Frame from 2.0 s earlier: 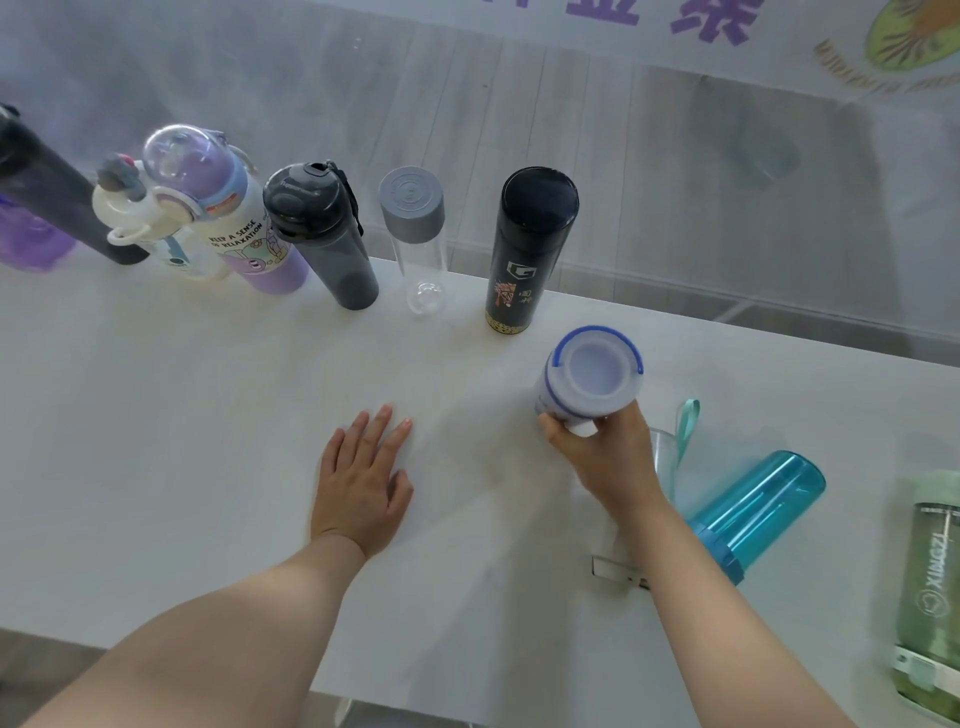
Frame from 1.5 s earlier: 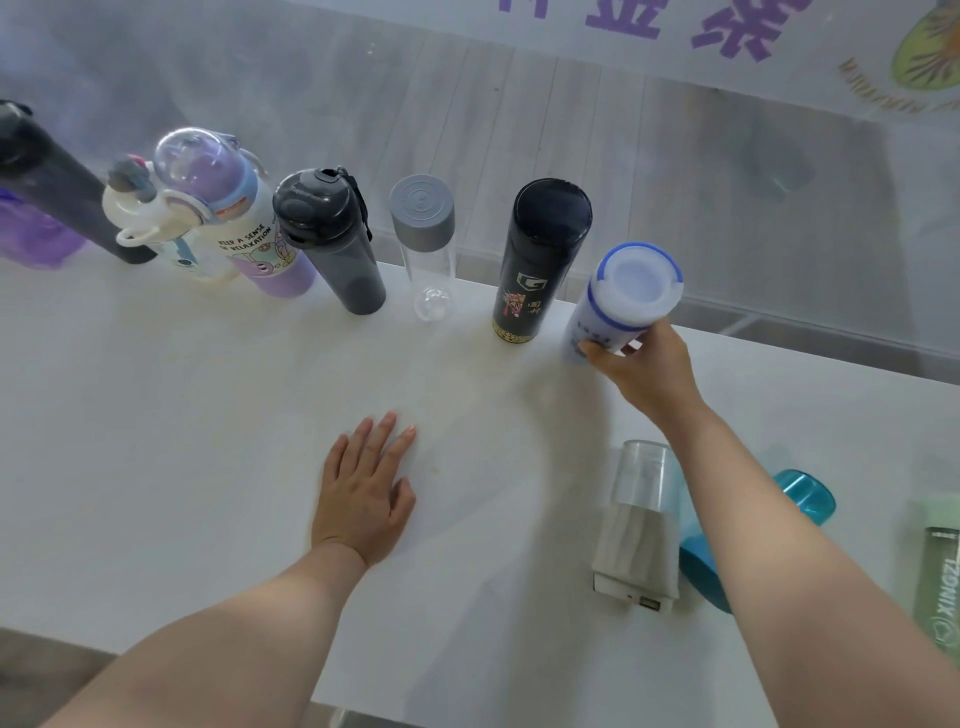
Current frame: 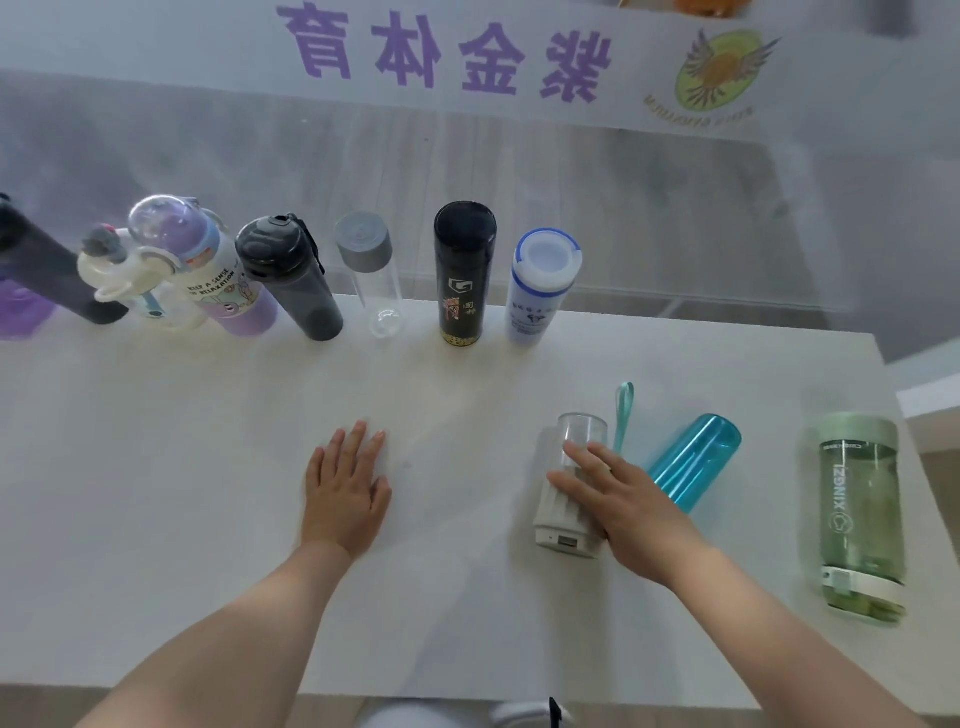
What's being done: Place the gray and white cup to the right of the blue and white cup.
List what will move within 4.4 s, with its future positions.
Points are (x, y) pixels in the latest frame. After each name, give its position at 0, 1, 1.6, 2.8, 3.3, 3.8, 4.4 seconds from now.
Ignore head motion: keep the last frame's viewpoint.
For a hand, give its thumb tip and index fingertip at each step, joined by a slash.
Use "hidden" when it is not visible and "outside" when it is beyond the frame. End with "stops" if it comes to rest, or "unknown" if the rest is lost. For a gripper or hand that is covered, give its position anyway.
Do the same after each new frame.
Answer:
gray and white cup: (570, 486) (605, 455) (625, 421) (620, 310) (610, 294) stops
left hand: (377, 480)/(377, 441) (510, 515)/(488, 476) (507, 503)/(486, 464) stops
right hand: (610, 522)/(554, 471) (611, 484)/(612, 410) (625, 458)/(623, 397) (621, 331)/(623, 268) (618, 316)/(610, 251) (633, 308)/(636, 240) (710, 510)/(657, 479)

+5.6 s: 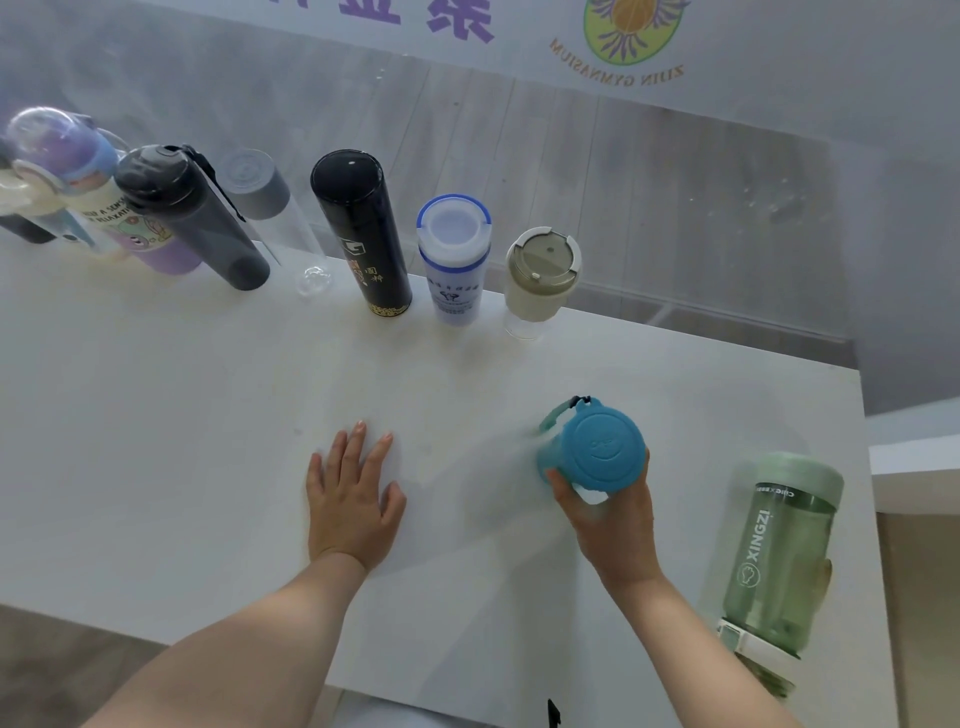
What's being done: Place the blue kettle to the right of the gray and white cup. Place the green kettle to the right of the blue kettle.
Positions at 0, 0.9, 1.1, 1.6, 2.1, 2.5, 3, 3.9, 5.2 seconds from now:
blue bottle with strap: (591, 450) (634, 305) (634, 302) (633, 303) stops
green bottle: (780, 567) (780, 567) (780, 567) (780, 567) (780, 567) (780, 567) (780, 567) outside outside
left hand: (390, 488)/(384, 442) (389, 488)/(383, 442) (389, 488)/(383, 442) (391, 491)/(385, 445) (388, 492)/(384, 445) (484, 550)/(496, 493) (765, 650)/(734, 567) (925, 645)/(826, 575) (836, 549)/(820, 481)
right hand: (547, 475)/(589, 431) (595, 319)/(651, 291) (596, 317)/(652, 287) (589, 323)/(644, 290) (667, 483)/(700, 438) (760, 616)/(823, 576) (800, 624)/(837, 587) outside/(956, 646) (830, 558)/(900, 484)

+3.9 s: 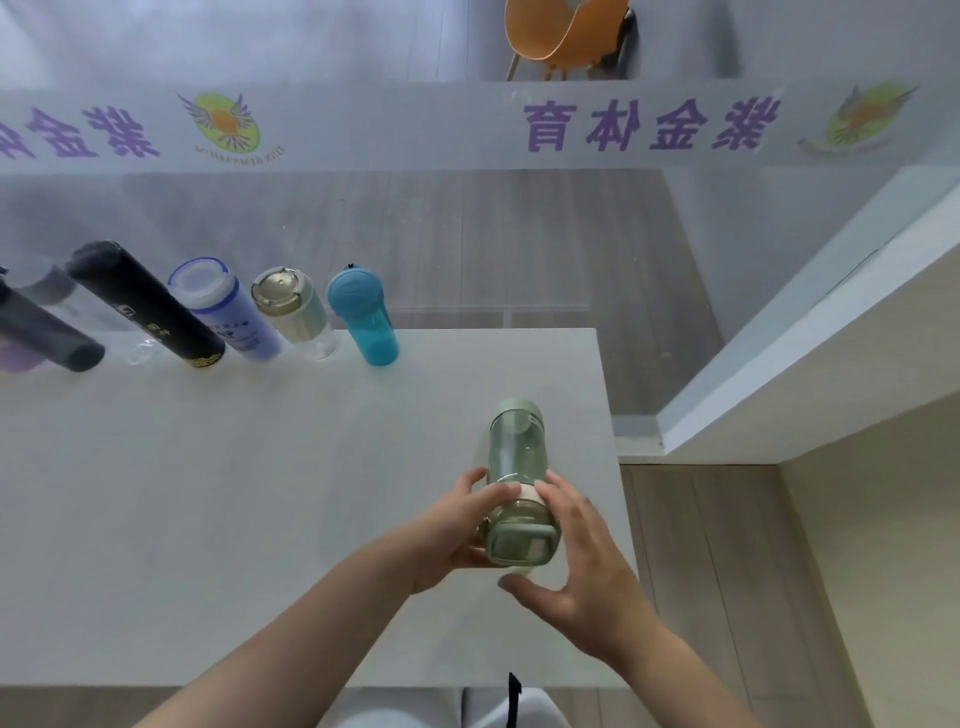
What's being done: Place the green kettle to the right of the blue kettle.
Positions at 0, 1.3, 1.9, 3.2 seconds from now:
green bottle: (519, 483) (495, 409) (472, 365) (450, 287)
left hand: (523, 489)/(505, 472) (505, 448)/(474, 398) (378, 491)/(346, 428) (376, 492)/(340, 430)
right hand: (503, 578)/(533, 482) (472, 449)/(514, 383) (438, 391)/(480, 342) (415, 304)/(456, 269)

